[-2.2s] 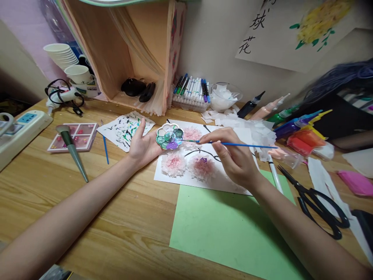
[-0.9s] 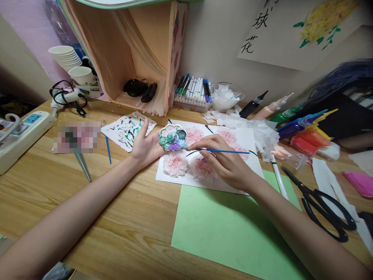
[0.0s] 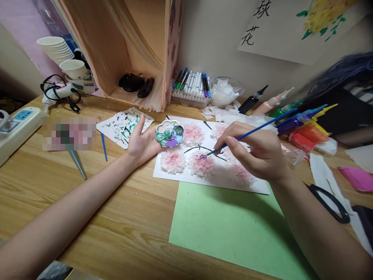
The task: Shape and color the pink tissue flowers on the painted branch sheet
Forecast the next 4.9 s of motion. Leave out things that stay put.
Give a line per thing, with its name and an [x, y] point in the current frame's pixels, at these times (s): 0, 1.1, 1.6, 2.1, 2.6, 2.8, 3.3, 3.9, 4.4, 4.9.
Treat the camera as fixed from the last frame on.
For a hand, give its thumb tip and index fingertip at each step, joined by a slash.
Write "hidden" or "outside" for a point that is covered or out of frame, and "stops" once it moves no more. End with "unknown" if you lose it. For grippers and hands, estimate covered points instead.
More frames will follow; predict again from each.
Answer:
long blue paintbrush: [249, 133] [231, 139] [232, 138] [240, 135] [233, 140] [234, 140] [240, 138] [230, 140] [234, 139] [235, 139]
right hand: [225, 140]/[216, 151] [213, 145]/[208, 156] [215, 144]/[211, 153] [221, 142]/[218, 152] [215, 147]/[211, 157] [214, 146]/[210, 155] [217, 145]/[214, 156] [212, 146]/[207, 155] stops

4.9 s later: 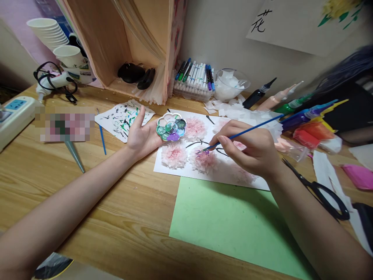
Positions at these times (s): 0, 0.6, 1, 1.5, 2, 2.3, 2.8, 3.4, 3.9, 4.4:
long blue paintbrush: [242, 132] [242, 132] [232, 136] [231, 136] [240, 135] [237, 137] [235, 138] [247, 134] [240, 136] [237, 137]
right hand: [218, 139]/[212, 149] [217, 140]/[211, 148] [214, 138]/[203, 137] [215, 139]/[207, 139] [220, 143]/[216, 149] [219, 143]/[215, 149] [218, 143]/[215, 149] [225, 140]/[221, 148] [222, 142]/[219, 149] [220, 142]/[216, 149]

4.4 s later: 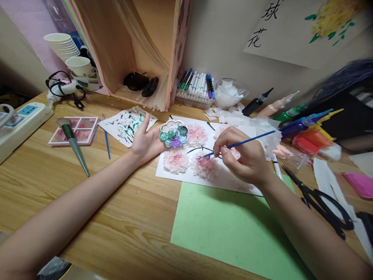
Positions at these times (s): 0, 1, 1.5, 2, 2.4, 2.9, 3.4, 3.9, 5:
long blue paintbrush: [237, 144] [235, 140] [235, 139] [230, 144] [217, 147] [264, 127] [245, 139] [241, 141] [242, 147]
right hand: [220, 148]/[217, 155] [222, 142]/[217, 150] [222, 141]/[217, 149] [217, 144]/[204, 144] [208, 148]/[196, 148] [255, 118]/[234, 134] [229, 135]/[227, 155] [223, 138]/[223, 155] [220, 145]/[222, 161]

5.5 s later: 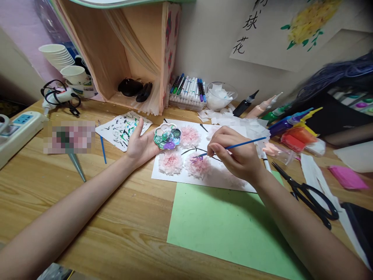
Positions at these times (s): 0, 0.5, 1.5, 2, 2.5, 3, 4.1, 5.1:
flower-shaped paint palette: [167, 137] [168, 137] [165, 136] [169, 138] [175, 144] [164, 135] [160, 132] [160, 130]
long blue paintbrush: [231, 147] [229, 147] [306, 116] [287, 146] [267, 152] [288, 138] [226, 149] [227, 152]
left hand: [144, 117]/[172, 120] [145, 118]/[171, 120] [142, 118]/[169, 122] [139, 117]/[173, 119] [141, 122]/[181, 123] [134, 116]/[169, 116] [132, 112]/[164, 115] [130, 112]/[161, 113]
right hand: [211, 146]/[211, 158] [211, 146]/[211, 160] [270, 108]/[250, 117] [276, 140]/[248, 150] [251, 149]/[232, 158] [269, 123]/[251, 146] [212, 142]/[216, 158] [212, 146]/[216, 160]

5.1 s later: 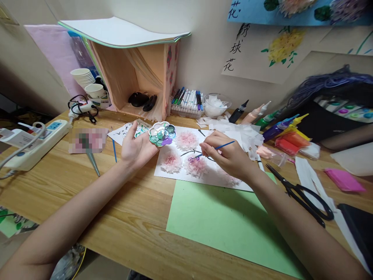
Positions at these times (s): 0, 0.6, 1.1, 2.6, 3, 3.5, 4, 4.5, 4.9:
flower-shaped paint palette: [162, 134] [163, 134] [169, 140] [171, 143] [171, 143] [165, 138] stops
long blue paintbrush: [214, 149] [219, 146] [211, 148] [220, 142] [220, 141] [212, 144] [210, 143] [214, 142] [212, 143]
left hand: [139, 119]/[163, 120] [141, 119]/[164, 119] [147, 124]/[172, 123] [149, 125]/[174, 126] [151, 126]/[174, 126] [145, 122]/[168, 123] stops
right hand: [202, 145]/[207, 157] [207, 141]/[210, 154] [207, 144]/[197, 151] [218, 138]/[208, 145] [219, 137]/[208, 144] [210, 137]/[206, 150] [207, 136]/[204, 150] [210, 134]/[206, 147] [207, 137]/[204, 149]

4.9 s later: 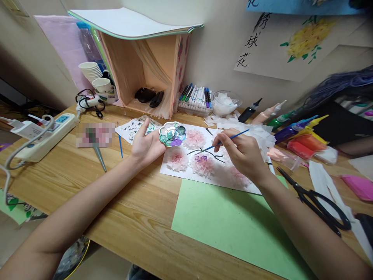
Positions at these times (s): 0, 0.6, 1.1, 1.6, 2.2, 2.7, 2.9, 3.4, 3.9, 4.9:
long blue paintbrush: [223, 142] [226, 141] [224, 141] [223, 142] [225, 142] [237, 139] [224, 150] [239, 145] [225, 141] [223, 141]
right hand: [219, 135]/[214, 148] [223, 133]/[217, 147] [219, 135]/[215, 148] [220, 134]/[216, 148] [222, 134]/[217, 149] [242, 134]/[223, 142] [223, 147]/[209, 153] [247, 138]/[223, 149] [225, 132]/[217, 146] [221, 132]/[215, 146]

